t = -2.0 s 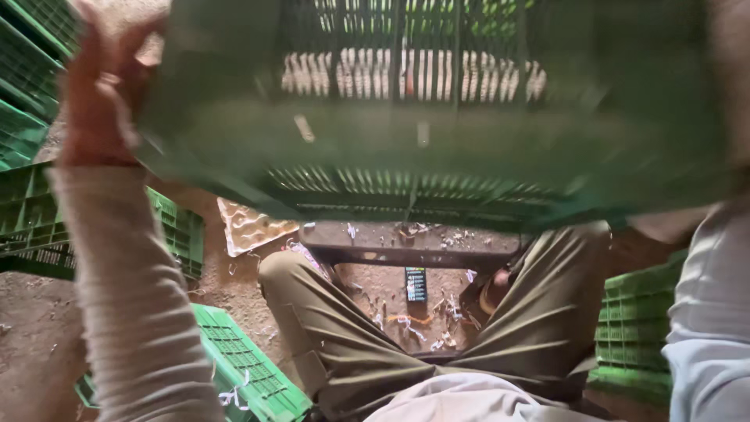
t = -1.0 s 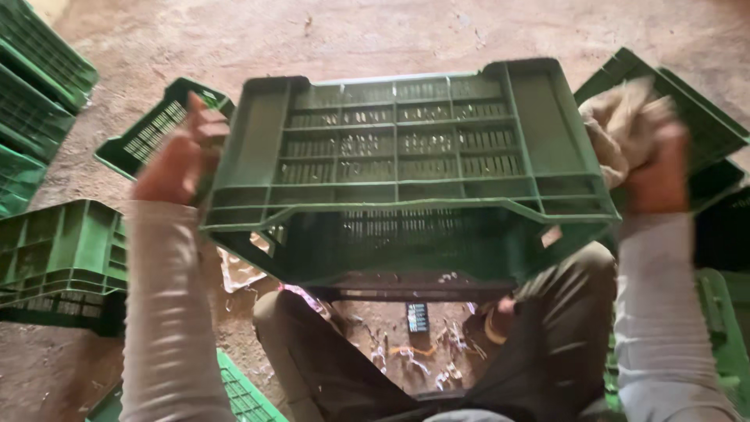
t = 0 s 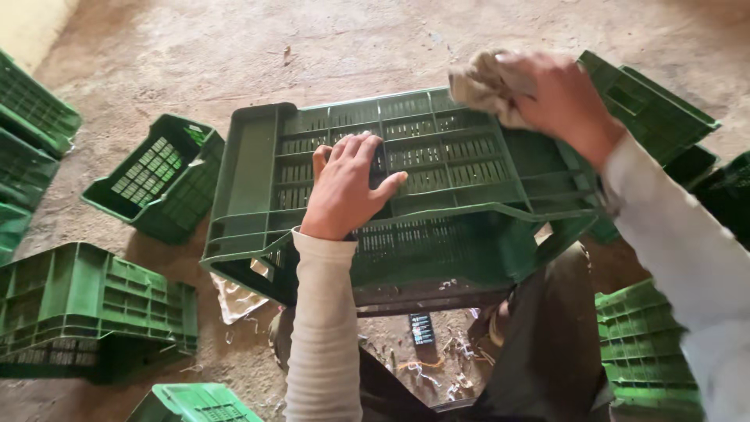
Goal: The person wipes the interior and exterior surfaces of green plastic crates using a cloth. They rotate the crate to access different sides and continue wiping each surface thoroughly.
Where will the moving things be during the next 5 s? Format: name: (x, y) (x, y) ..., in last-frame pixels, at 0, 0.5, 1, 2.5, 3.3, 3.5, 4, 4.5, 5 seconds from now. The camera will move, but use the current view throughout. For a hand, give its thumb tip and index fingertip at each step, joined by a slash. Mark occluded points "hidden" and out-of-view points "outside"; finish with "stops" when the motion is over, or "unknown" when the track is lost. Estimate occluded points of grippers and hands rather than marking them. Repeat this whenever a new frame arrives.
green plastic crate: (404, 193) (399, 189) (397, 194) (403, 196) (388, 195) (399, 198) (396, 200) (400, 200) (399, 190)
beige cloth: (490, 88) (540, 162) (503, 107) (447, 170) (437, 133) (400, 81) (429, 166) (439, 89) (485, 157)
left hand: (404, 179)/(377, 139) (398, 177)/(371, 140) (394, 178)/(370, 142) (344, 149)/(348, 129) (399, 178)/(392, 150) (401, 175)/(374, 134) (365, 149)/(362, 118) (384, 153)/(374, 138) (388, 157)/(372, 139)
right hand: (506, 105)/(503, 64) (550, 190)/(562, 142) (513, 116)/(522, 88) (435, 186)/(433, 163) (444, 138)/(429, 97) (398, 84)/(387, 52) (431, 195)/(414, 169) (452, 76)/(445, 52) (480, 189)/(464, 160)

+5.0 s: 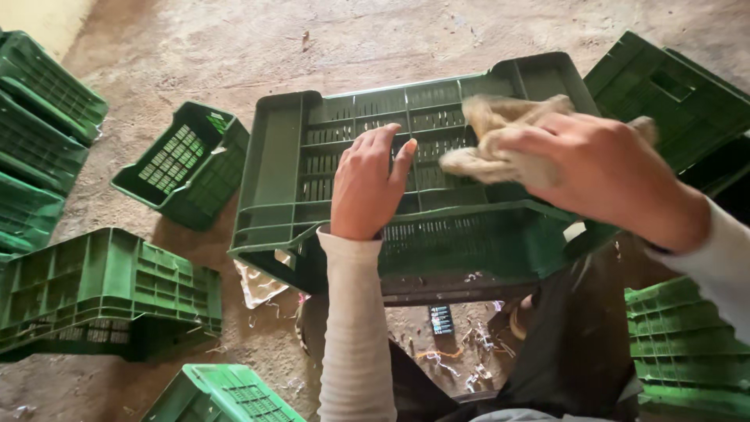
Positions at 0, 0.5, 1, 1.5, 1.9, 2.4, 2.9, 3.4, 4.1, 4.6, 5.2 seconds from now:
green plastic crate: (422, 176) (419, 177) (414, 191) (428, 188) (422, 194) (422, 194) (422, 192) (427, 186) (436, 187) (429, 184) (441, 181)
beige cloth: (513, 141) (411, 110) (365, 114) (409, 187) (344, 98) (326, 154) (318, 131) (301, 112) (358, 165) (493, 117) (375, 166)
left hand: (412, 143)/(395, 124) (394, 134)/(376, 106) (353, 131)/(310, 111) (331, 127)/(321, 108) (253, 138)/(230, 137) (244, 141)/(193, 141) (281, 149)/(254, 158) (294, 164)/(246, 165) (269, 177)/(251, 157) stops
right hand: (507, 174)/(492, 145) (403, 120)/(402, 82) (349, 116)/(347, 101) (397, 205)/(377, 179) (344, 97)/(338, 72) (358, 185)/(307, 187) (339, 137)/(308, 113) (308, 120)/(288, 92) (395, 196)/(356, 196) (504, 146)/(496, 118) (404, 194)/(364, 192)

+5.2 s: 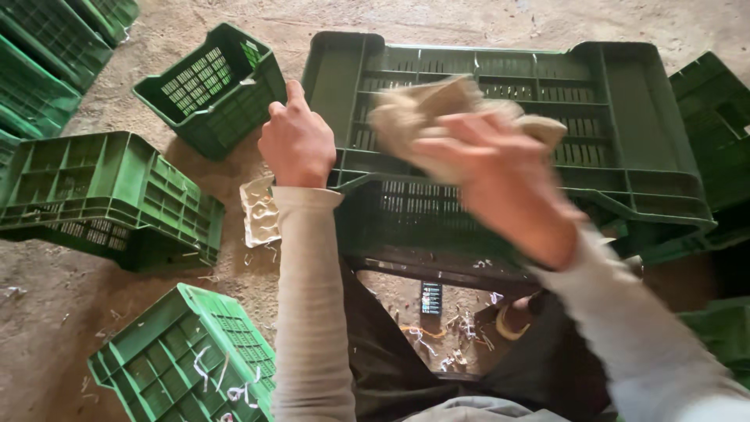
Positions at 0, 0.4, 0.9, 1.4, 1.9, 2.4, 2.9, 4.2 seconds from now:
green plastic crate: (492, 155) (484, 154) (498, 156) (469, 156) (474, 164) (476, 166) (473, 171) (483, 173)
beige cloth: (434, 121) (570, 92) (419, 119) (520, 106) (372, 83) (545, 83) (348, 101) (330, 108)
left hand: (308, 113)/(293, 91) (307, 115)/(293, 95) (308, 115)/(295, 99) (309, 116)/(294, 100) (299, 119)/(288, 102) (304, 113)/(289, 96) (293, 105)/(274, 99) (219, 96)/(259, 112)
right hand: (454, 158)/(416, 146) (551, 143)/(526, 112) (429, 163)/(397, 148) (545, 131)/(538, 87) (364, 65)/(352, 42) (563, 77)/(554, 50) (351, 91)/(329, 55) (325, 137)/(308, 119)

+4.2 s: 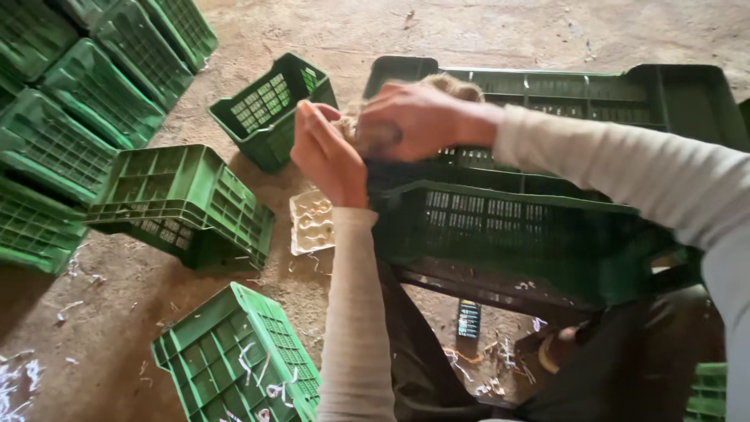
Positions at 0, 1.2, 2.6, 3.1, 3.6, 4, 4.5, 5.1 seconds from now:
green plastic crate: (539, 182) (536, 174) (529, 173) (528, 173) (518, 175) stops
beige cloth: (393, 117) (622, 150) (554, 138) (598, 158) (623, 72) (575, 77) (386, 51) (397, 119)
left hand: (303, 103)/(333, 118) (383, 112)/(362, 109) (382, 116)/(368, 110) (378, 117)/(368, 114) (384, 118)/(366, 119) (384, 121)/(365, 123) (358, 101)/(311, 72) (345, 106)/(326, 70)
right hand: (386, 143)/(372, 127) (621, 175)/(647, 143) (496, 155)/(503, 124) (610, 199)/(619, 166) (648, 78)/(646, 63) (584, 84)/(566, 58) (382, 68)/(376, 62) (386, 168)/(360, 157)

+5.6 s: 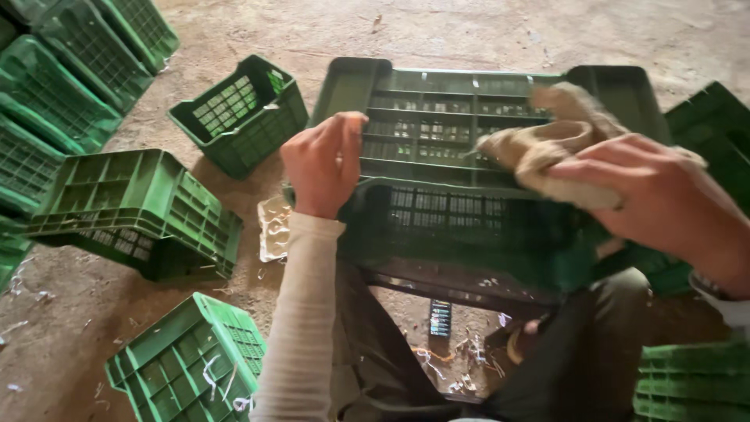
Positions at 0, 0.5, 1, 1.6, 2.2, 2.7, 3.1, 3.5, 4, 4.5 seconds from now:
green plastic crate: (480, 176) (480, 176) (476, 176) (471, 181) (479, 183) (490, 189) (482, 191) (480, 168) (597, 131) (540, 127)
beige cloth: (557, 147) (608, 156) (590, 177) (611, 83) (738, 214) (718, 255) (712, 261) (617, 306) (646, 269) (709, 188)
left hand: (353, 113)/(364, 117) (428, 195)/(440, 195) (444, 183)/(444, 180) (445, 185)/(442, 179) (433, 188)/(432, 182) (634, 368)/(610, 313) (638, 341)/(626, 308) (643, 273)/(612, 274) (559, 207)/(579, 250) (445, 231)/(504, 255)
right hand: (577, 200)/(552, 174) (548, 184)/(548, 154) (590, 229)/(586, 198) (641, 76)/(645, 51) (739, 252)/outside (713, 296)/(738, 279) (691, 308)/(715, 288) (603, 330)/(625, 313) (638, 288)/(664, 282) (663, 209)/outside

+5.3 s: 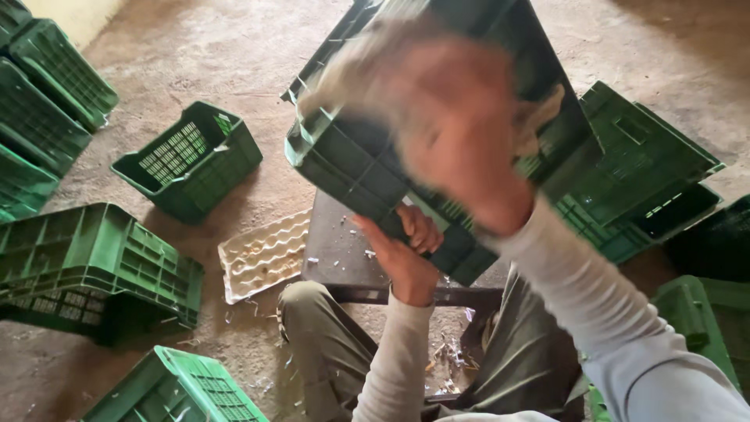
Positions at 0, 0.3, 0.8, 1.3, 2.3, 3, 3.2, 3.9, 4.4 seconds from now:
green plastic crate: (445, 129) (420, 123) (355, 122) (326, 136) (330, 170) (360, 167) (368, 168) (373, 171) (382, 161)
beige cloth: (375, 70) (345, 93) (430, 82) (382, 203) (413, 129) (341, 190) (309, 90) (310, 145) (388, 254)
left hand: (351, 221)/(405, 231) (334, 212)/(389, 213) (291, 235)/(345, 222) (269, 255)/(320, 240) (285, 283)/(330, 266) (307, 280)/(353, 262) (308, 280)/(355, 261) (315, 284)/(361, 264) (324, 270)/(350, 229)
right hand: (400, 104)/(374, 78) (380, 145)/(359, 117) (462, 75)/(463, 31) (395, 228)/(411, 199) (436, 154)/(451, 125) (359, 196)/(357, 170) (344, 113)/(334, 70) (333, 159)/(322, 144) (409, 283)/(397, 280)

